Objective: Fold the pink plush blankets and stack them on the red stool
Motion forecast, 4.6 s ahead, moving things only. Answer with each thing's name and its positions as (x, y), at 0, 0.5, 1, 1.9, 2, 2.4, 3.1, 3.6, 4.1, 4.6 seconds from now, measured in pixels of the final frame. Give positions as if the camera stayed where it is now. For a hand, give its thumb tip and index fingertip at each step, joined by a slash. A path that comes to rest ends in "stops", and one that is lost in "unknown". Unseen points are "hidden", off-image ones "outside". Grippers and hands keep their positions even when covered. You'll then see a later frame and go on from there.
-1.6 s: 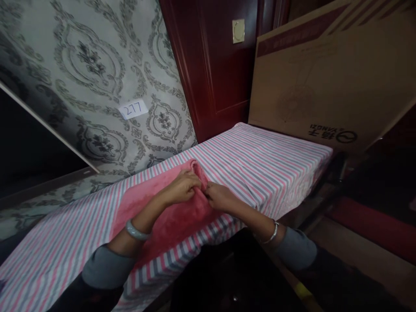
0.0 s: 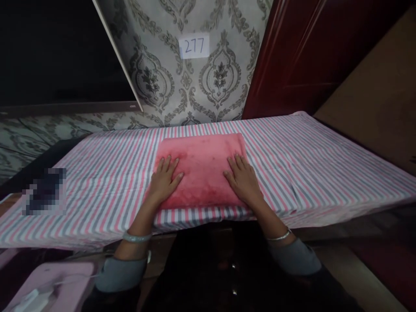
left hand: (182, 173)/(177, 160) (167, 206)/(162, 182) (154, 202)/(162, 184) (255, 189)/(267, 183) (258, 189)/(269, 184) (260, 189)/(256, 180) (253, 183)/(244, 174) (247, 188)/(246, 184) (246, 187)/(253, 186) (248, 189)/(256, 189)
right hand: (224, 171)/(227, 158) (243, 203)/(242, 179) (258, 194)/(243, 172) (269, 191)/(262, 189) (268, 190)/(262, 189) (262, 192)/(255, 179) (262, 183)/(257, 172) (259, 186)/(255, 181) (262, 190)/(258, 180) (261, 188)/(259, 187)

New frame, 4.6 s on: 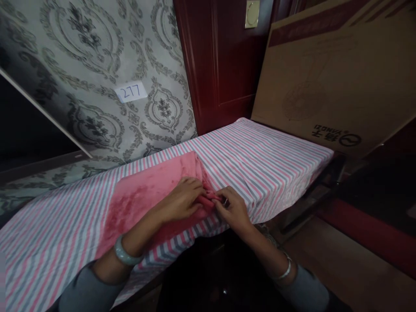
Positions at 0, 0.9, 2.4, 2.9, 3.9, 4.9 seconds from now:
left hand: (203, 205)/(210, 201) (206, 206)/(211, 200) (196, 183)/(202, 188) (208, 181)/(211, 174) (193, 160)/(192, 154) (191, 152)/(189, 157)
right hand: (215, 199)/(213, 199) (214, 199)/(215, 190) (215, 207)/(209, 190) (217, 203)/(209, 195) (204, 218)/(195, 201) (208, 210)/(198, 196)

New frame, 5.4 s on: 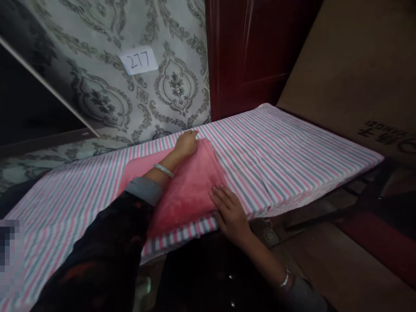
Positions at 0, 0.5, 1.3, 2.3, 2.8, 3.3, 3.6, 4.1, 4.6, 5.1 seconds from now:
pink plush blanket: (177, 185) (172, 187) (172, 187) (172, 187) (172, 187) (175, 186) (170, 197) (171, 193) stops
left hand: (196, 141)/(197, 134) (154, 209)/(152, 188) (153, 211)/(148, 193) (199, 222)/(197, 198) (137, 222)/(133, 203) unknown
right hand: (216, 209)/(209, 192) (194, 193)/(194, 173) (196, 199)/(196, 179) (199, 192)/(192, 178) (201, 191)/(199, 176) (212, 183)/(214, 164) (213, 183)/(211, 167) (189, 200)/(185, 189) (191, 201)/(182, 185) (192, 199)/(183, 185)

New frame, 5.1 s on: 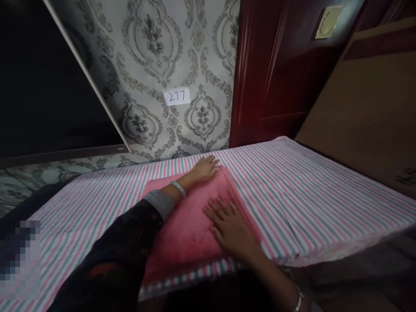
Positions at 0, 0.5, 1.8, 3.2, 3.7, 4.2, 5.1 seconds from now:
left hand: (220, 171)/(221, 163) (200, 212)/(210, 196) (173, 211)/(185, 200) (172, 243)/(172, 216) (170, 242)/(173, 218) (219, 220)/(224, 201) (227, 170)/(224, 163)
right hand: (212, 228)/(203, 210) (181, 255)/(170, 231) (140, 281)/(125, 262) (211, 223)/(209, 204) (218, 221)/(216, 202) (227, 234)/(220, 217) (230, 233)/(222, 217)

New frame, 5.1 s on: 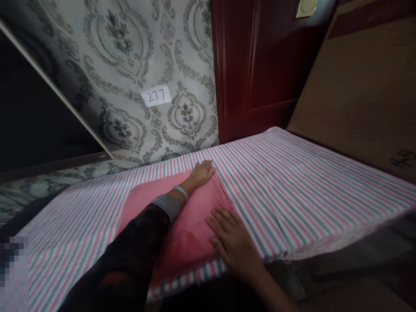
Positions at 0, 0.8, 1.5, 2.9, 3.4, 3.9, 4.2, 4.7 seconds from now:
left hand: (214, 169)/(212, 162) (207, 224)/(215, 203) (198, 177)/(200, 171) (173, 186)/(176, 178) (156, 230)/(166, 210) (156, 193)/(161, 185) (146, 187)/(149, 181) (139, 281)/(134, 246)
right hand: (213, 237)/(205, 220) (194, 268)/(184, 250) (196, 270)/(185, 246) (171, 281)/(161, 256) outside/(110, 288) outside/(116, 288) outside/(118, 288) (216, 256)/(208, 226)

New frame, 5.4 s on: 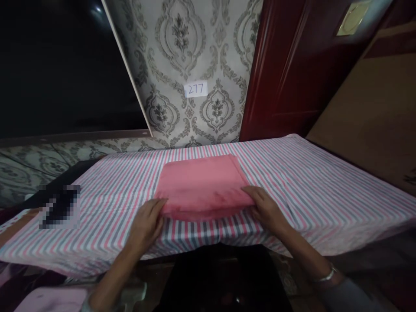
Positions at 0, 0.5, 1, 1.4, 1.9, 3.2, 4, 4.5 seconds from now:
pink plush blanket: (203, 185) (216, 179) (212, 193) stops
left hand: (160, 212)/(169, 195) (156, 123)/(157, 121) unknown
right hand: (254, 202)/(241, 186) (260, 117)/(258, 112) (239, 160)/(240, 156) (238, 158)/(240, 154) (241, 159)/(243, 155) (221, 160)/(222, 157) (225, 160)/(226, 159) (217, 161)/(211, 158)

